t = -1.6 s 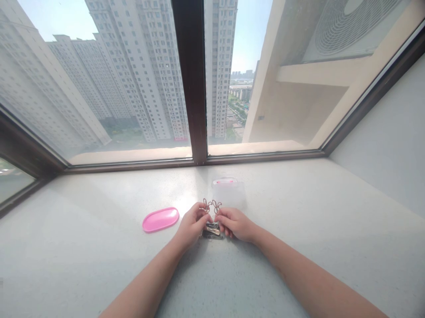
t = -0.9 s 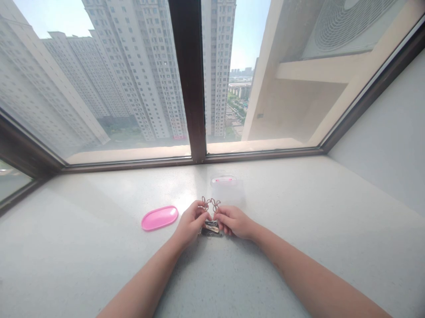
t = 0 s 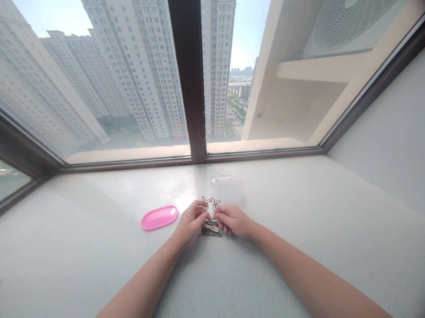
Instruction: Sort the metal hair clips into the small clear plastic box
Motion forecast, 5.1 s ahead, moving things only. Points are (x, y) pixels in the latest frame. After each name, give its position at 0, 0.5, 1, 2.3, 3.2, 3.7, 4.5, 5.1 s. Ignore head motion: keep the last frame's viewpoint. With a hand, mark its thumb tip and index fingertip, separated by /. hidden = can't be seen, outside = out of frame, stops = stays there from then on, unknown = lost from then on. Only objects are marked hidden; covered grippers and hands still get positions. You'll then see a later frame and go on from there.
rabbit-shaped metal hair clip: (205, 202) (212, 209) (212, 216) (213, 209) (228, 167) (229, 181) hidden hidden
rabbit-shaped metal hair clip: (216, 205) (214, 208) (214, 216) (214, 209) (229, 168) (230, 182) hidden hidden
left hand: (208, 213)/(207, 208) (214, 219)/(216, 209) (211, 219)/(214, 219) (208, 209)/(210, 206) (205, 205)/(205, 202) (200, 203)/(202, 202) (195, 201)/(197, 199) (199, 209)/(196, 214)
right hand: (214, 216)/(216, 221) (215, 217)/(217, 226) (217, 221)/(213, 201) (214, 207)/(216, 208) (231, 168)/(232, 169) (234, 182)/(235, 183) (225, 203)/(230, 199) (228, 207)/(225, 198)

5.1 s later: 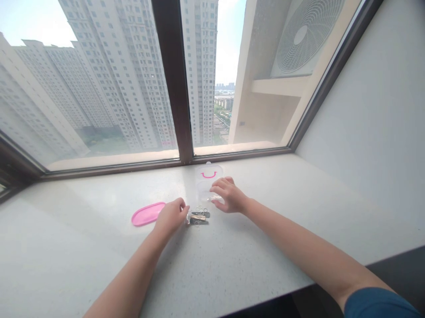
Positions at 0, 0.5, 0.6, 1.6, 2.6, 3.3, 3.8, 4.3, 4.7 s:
long gold hair clip: (189, 218) hidden hidden (188, 213) (201, 215) (196, 213) (200, 212) stops
long gold hair clip: (200, 217) (197, 217) (197, 216) (204, 210) (206, 214) (206, 211) (208, 213) (205, 214) (206, 218)
left hand: (188, 206)/(185, 212) (191, 217)/(184, 225) (191, 216)/(184, 225) (186, 215)/(184, 222) (205, 226)/(204, 223) (203, 223)/(203, 220) (206, 221)/(205, 223) (204, 220)/(207, 220) (206, 223)/(208, 224)
right hand: (214, 201)/(211, 194) (201, 219)/(203, 218) (202, 218)/(203, 216) (203, 213)/(207, 214) (207, 227)/(205, 223) (207, 224)/(203, 222) (207, 226)/(205, 227) (205, 225)/(206, 230) (207, 231)/(206, 234)

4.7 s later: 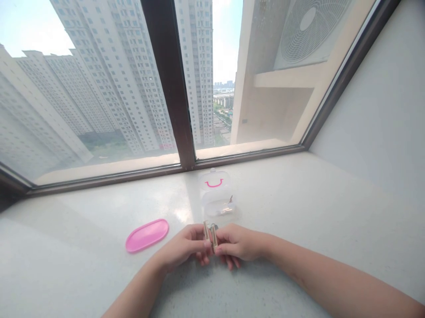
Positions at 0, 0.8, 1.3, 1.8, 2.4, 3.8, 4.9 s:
right hand: (216, 253)/(216, 257) (213, 240)/(216, 246) (215, 249)/(215, 253) (215, 248)/(215, 253) (215, 248)/(215, 253) (214, 251)/(211, 254) (213, 252)/(211, 254)

